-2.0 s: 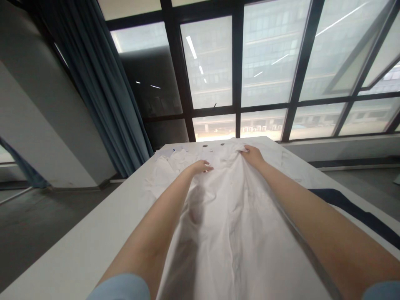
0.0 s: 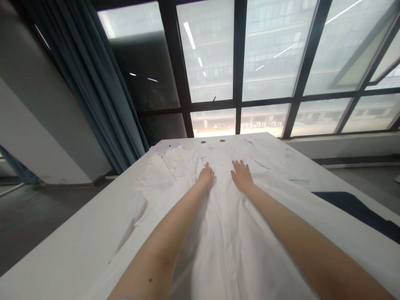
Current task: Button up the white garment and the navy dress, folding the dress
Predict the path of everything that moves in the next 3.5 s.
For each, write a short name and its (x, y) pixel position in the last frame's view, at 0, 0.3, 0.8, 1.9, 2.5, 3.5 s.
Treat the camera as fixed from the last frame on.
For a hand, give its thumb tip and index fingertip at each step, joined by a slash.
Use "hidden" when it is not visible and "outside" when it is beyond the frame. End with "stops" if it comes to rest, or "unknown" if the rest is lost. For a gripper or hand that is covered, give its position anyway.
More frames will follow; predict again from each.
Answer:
white button-up shirt: (228, 233) (227, 247) (236, 238) outside outside (230, 282)
left hand: (214, 174)/(212, 166) (220, 190)/(220, 186) (223, 182)/(221, 184) unknown
right hand: (232, 174)/(233, 164) (230, 215)/(229, 200) outside/(218, 262) unknown

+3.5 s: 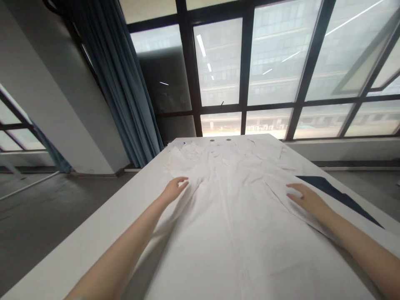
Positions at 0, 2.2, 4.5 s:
white button-up shirt: (231, 212) (213, 223) (225, 219)
left hand: (188, 183)/(188, 181) (107, 259)/(110, 251) (184, 205)/(178, 209)
right hand: (288, 194)/(287, 188) (215, 238)/(211, 219) unknown

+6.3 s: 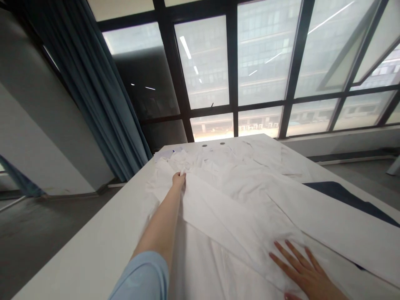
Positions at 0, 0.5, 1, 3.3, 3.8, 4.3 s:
white button-up shirt: (226, 229) (225, 230) (220, 223) hidden hidden (235, 280)
left hand: (186, 175)/(184, 176) (202, 184)/(197, 176) (186, 178)/(182, 173) outside outside outside/(202, 299)
right hand: (290, 296)/(274, 260) (258, 279)/(247, 243) (245, 278)/(232, 250) unknown

